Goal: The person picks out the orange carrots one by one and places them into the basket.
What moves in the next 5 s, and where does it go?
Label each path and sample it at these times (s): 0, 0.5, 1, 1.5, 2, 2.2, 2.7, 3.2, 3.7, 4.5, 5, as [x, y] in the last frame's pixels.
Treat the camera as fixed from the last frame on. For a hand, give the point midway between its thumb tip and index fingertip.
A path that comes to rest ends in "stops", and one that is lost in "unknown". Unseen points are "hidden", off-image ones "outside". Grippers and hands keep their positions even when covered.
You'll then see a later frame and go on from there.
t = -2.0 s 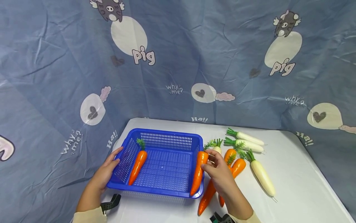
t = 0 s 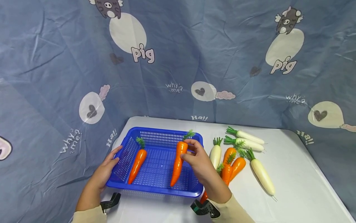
orange toy carrot: [179, 162] [173, 160] [168, 158] [164, 155] [161, 154] [159, 154] [153, 153] [151, 158] [150, 161] [150, 167] [150, 167]
right hand: [179, 148] [173, 146] [168, 145] [164, 142] [160, 142] [159, 141] [153, 141] [150, 146] [150, 149] [148, 153] [149, 153]

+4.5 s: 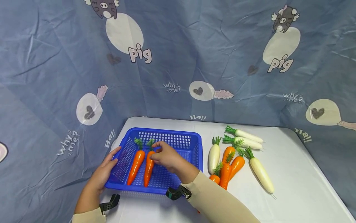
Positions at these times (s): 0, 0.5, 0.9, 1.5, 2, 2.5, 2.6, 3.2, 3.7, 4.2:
right hand: [147, 153] [147, 153] [150, 157] [156, 158] [164, 157] [172, 156] [173, 156] [189, 154] [202, 154] [207, 161]

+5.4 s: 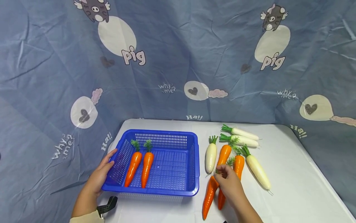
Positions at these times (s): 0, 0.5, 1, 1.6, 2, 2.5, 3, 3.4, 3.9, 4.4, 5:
orange toy carrot: [222, 196] [225, 203] [231, 199] [234, 191] [236, 189] [236, 185] stops
right hand: [211, 171] [210, 176] [207, 182] [205, 183] [205, 184] [206, 184] [206, 185] [208, 183] [209, 182] [210, 180] [210, 177]

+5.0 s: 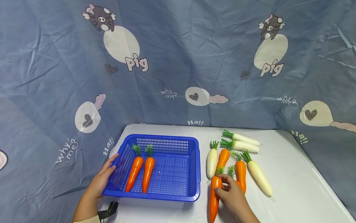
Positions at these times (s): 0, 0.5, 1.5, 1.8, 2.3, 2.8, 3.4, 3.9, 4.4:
orange toy carrot: [215, 198] [213, 195] [207, 189] [206, 188] [203, 187] [199, 184] [192, 183] [185, 177] [179, 173]
right hand: [211, 182] [210, 180] [205, 173] [203, 172] [201, 170] [197, 168] [189, 166] [184, 161] [178, 156]

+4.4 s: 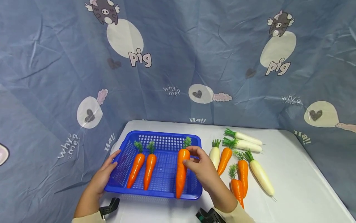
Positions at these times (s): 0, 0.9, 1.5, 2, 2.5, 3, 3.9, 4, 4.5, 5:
orange toy carrot: [182, 172] [174, 162] [168, 162] [168, 164] [167, 164] [163, 170] [158, 170] stops
right hand: [180, 155] [171, 146] [166, 148] [166, 150] [166, 151] [163, 157] [163, 158] [164, 158] [166, 158] [169, 158]

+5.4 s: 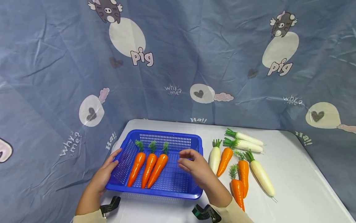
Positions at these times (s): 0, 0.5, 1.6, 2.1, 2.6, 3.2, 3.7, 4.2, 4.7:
right hand: [175, 157] [183, 160] [198, 163] [203, 167] [209, 170] [217, 173] [227, 175] [232, 180] [230, 186]

